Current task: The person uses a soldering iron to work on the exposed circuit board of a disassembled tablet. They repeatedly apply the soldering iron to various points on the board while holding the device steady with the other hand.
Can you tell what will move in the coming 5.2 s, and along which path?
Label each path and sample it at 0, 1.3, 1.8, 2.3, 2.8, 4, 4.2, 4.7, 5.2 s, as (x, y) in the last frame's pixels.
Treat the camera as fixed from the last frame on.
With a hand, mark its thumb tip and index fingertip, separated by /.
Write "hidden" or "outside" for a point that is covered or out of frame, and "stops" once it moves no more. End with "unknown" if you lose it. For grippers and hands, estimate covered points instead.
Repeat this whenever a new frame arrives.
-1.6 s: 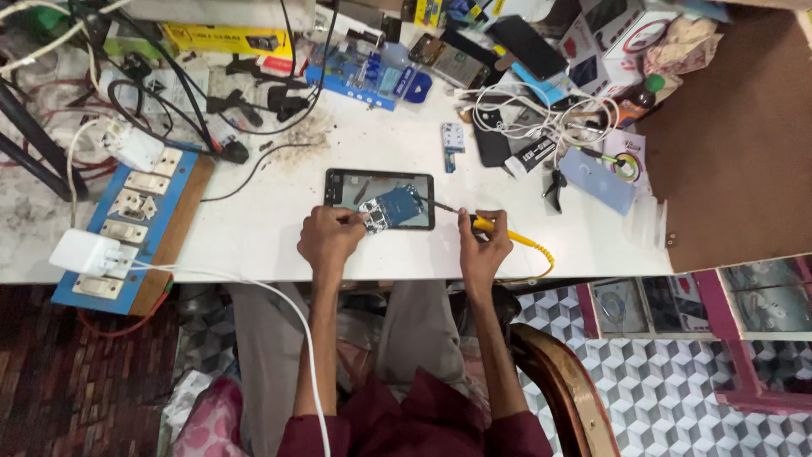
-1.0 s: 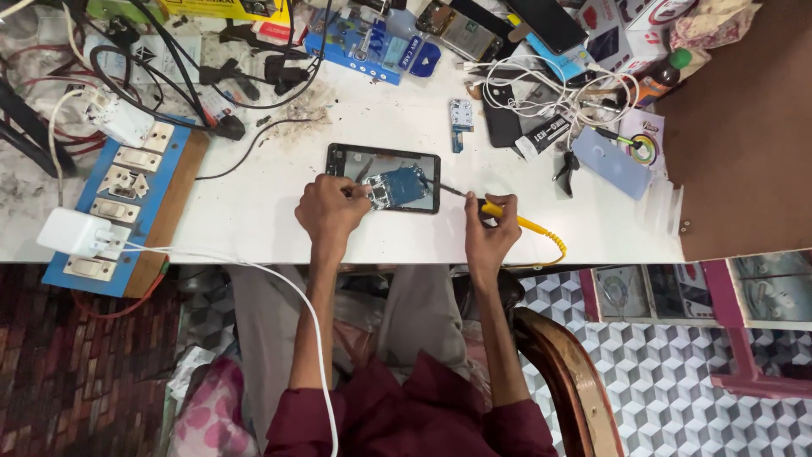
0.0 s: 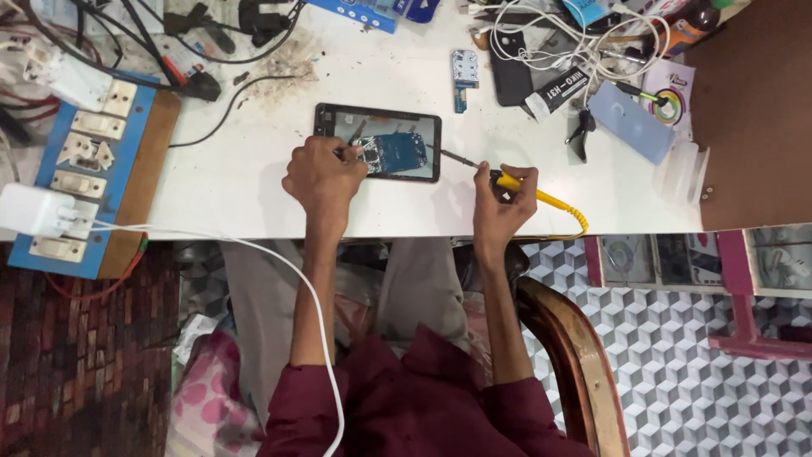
yellow soldering iron: (505, 180) (499, 182) (500, 180) (494, 183) (499, 174) (513, 176) (520, 190) (513, 176) (511, 178)
blue circuit board: (392, 152) (392, 152) (391, 150) (392, 151) (396, 150) (394, 156) (395, 172) (396, 157) (397, 157)
left hand: (353, 155)/(350, 159) (359, 157)/(356, 161) (359, 158)/(353, 159) (363, 153)/(355, 151) (365, 146)/(355, 147) (357, 160)/(351, 161) (358, 175)/(358, 170) (364, 153)/(352, 163) (368, 158)/(354, 159)
right hand: (484, 166)/(500, 175) (478, 169)/(496, 178) (479, 166)/(495, 175) (474, 167)/(490, 175) (476, 164)/(498, 170) (496, 174)/(502, 179) (503, 169)/(506, 175) (490, 172)/(506, 173) (489, 172)/(503, 175)

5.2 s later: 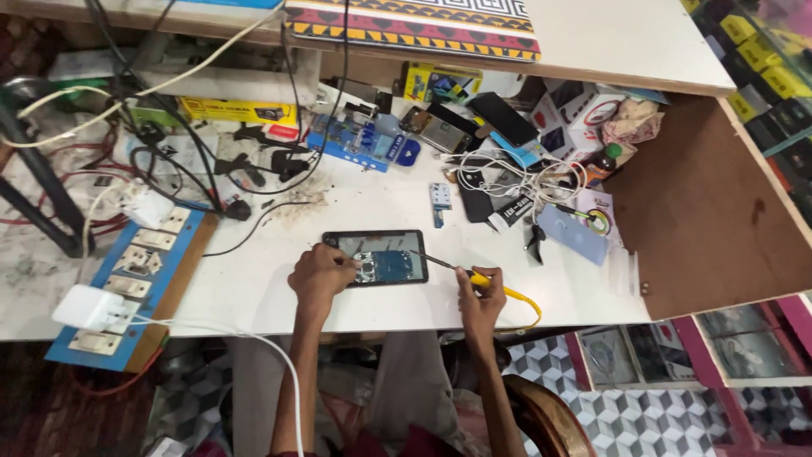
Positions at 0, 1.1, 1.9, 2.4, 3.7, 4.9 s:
right hand: (460, 274)/(472, 276) (457, 259)/(470, 267) (454, 262)/(465, 269) (453, 261)/(465, 270) stops

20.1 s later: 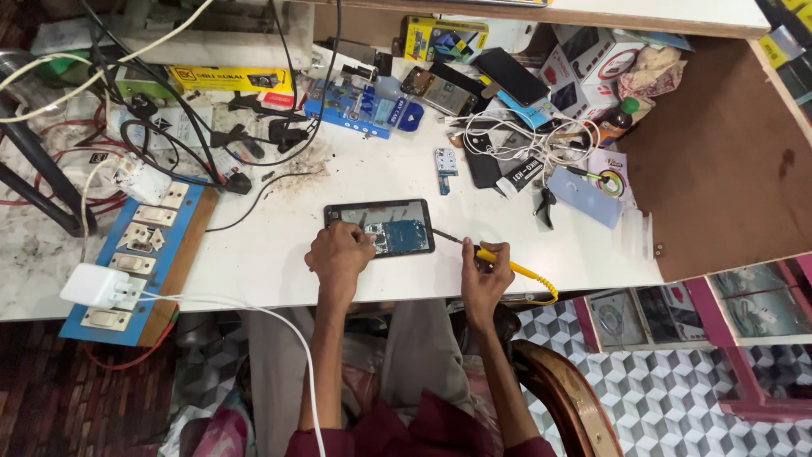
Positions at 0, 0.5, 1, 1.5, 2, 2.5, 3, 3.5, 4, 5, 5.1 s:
yellow soldering iron: (483, 254) (483, 258) (480, 260) (480, 260) (501, 247) (490, 253) (486, 255) stops
right hand: (468, 244)/(479, 253) (467, 246)/(477, 256) (466, 249)/(477, 257) (464, 249)/(476, 257) (484, 233)/(493, 242) (475, 241)/(484, 248) (471, 242)/(482, 249) (468, 243)/(481, 248) stops

